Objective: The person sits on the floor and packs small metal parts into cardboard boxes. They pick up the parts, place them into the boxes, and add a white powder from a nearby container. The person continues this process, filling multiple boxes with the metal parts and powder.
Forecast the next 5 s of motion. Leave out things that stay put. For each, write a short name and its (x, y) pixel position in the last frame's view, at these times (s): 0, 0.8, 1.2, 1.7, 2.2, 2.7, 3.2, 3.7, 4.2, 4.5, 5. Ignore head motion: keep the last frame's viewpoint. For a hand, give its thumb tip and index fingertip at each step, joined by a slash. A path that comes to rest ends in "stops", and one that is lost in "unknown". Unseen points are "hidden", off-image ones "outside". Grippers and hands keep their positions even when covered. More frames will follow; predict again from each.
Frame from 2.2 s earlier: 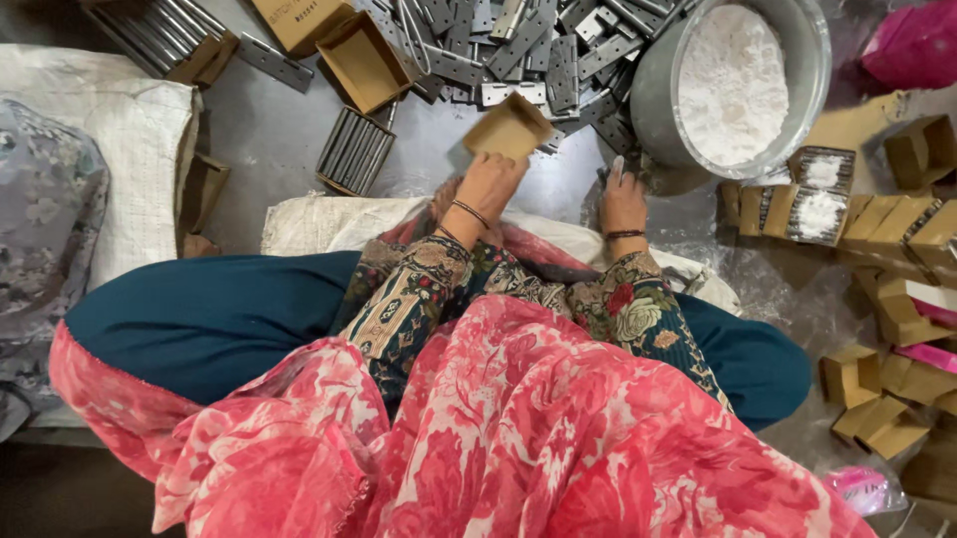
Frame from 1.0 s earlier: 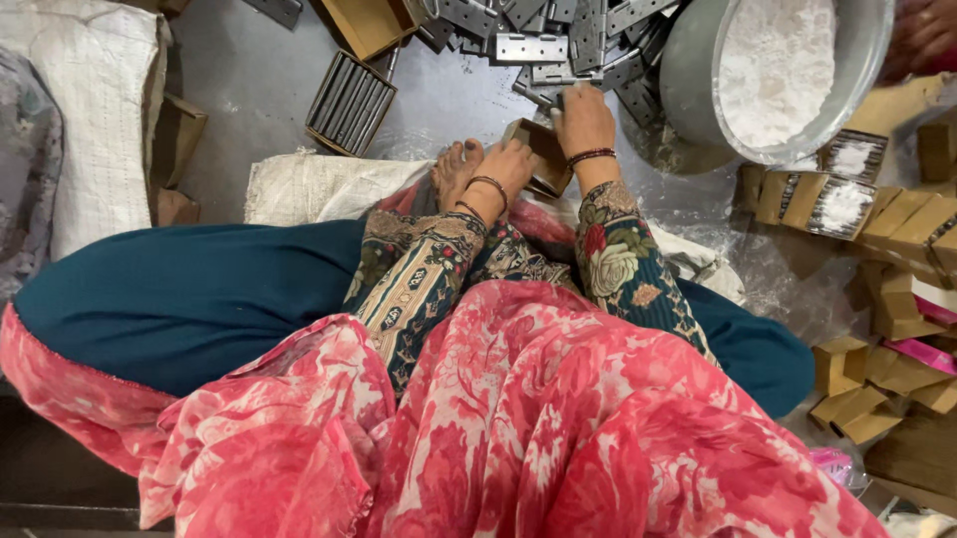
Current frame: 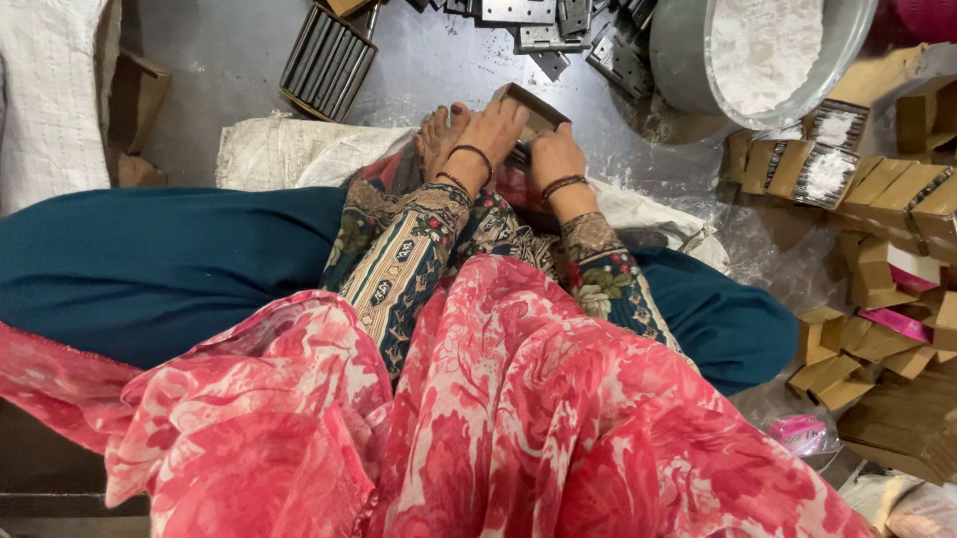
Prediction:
steel hinge: hidden (606, 98) (531, 115) (530, 131) (532, 129) hidden hidden hidden hidden hidden hidden
steel hinge: (552, 39) (552, 39) (552, 39) (552, 39) (552, 39) (552, 39) (555, 49) (570, 79) (553, 116) hidden hidden
steel hinge: hidden hidden hidden hidden hidden hidden hidden hidden (664, 117) (664, 117) (690, 115)
left hand: (510, 128)/(516, 117) (500, 137)/(503, 128) (506, 131)/(509, 121) (511, 130)/(516, 118) (502, 140)/(517, 115) (520, 136)/(525, 127) (534, 155)/(537, 148) (527, 150)/(531, 142) (531, 158)/(537, 145) (504, 152)/(517, 133) (511, 140)/(526, 125)
right hand: (543, 145)/(538, 140) (611, 131)/(620, 116) (559, 136)/(555, 127) (548, 145)/(548, 147) (546, 142)/(543, 137) (553, 136)/(543, 124) (566, 53)/(561, 36) (570, 82)/(578, 73) (566, 144)/(565, 142) (597, 154)/(598, 151) (599, 171)/(599, 168)

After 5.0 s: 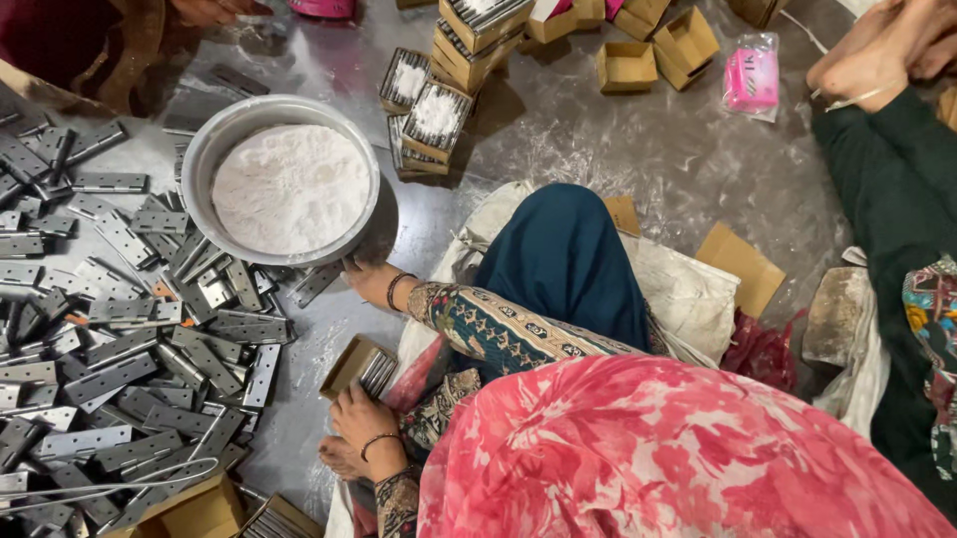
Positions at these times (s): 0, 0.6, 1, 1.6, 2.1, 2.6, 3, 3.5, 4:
small open cardboard box: (359, 372) (340, 393) (340, 391) (348, 391) (338, 372) (347, 375) stops
steel hinge: (351, 266) (361, 321) (360, 333) (362, 331) (359, 320) (384, 332) stops
left hand: (362, 399)/(353, 382) (351, 418)/(338, 402) (348, 419)/(336, 402) (353, 418)/(343, 399) (349, 392)/(333, 371) (353, 383)/(343, 369) (367, 387)/(346, 369) (367, 391)/(345, 371) (364, 394)/(342, 372)
right hand: (403, 313)/(402, 309) (400, 315)/(400, 311) (375, 322)/(374, 317) (376, 328)/(376, 324) (380, 332)/(374, 326) (391, 268)/(377, 250) (757, 114)/(734, 78) (759, 132)/(726, 97) (734, 130)/(707, 109)

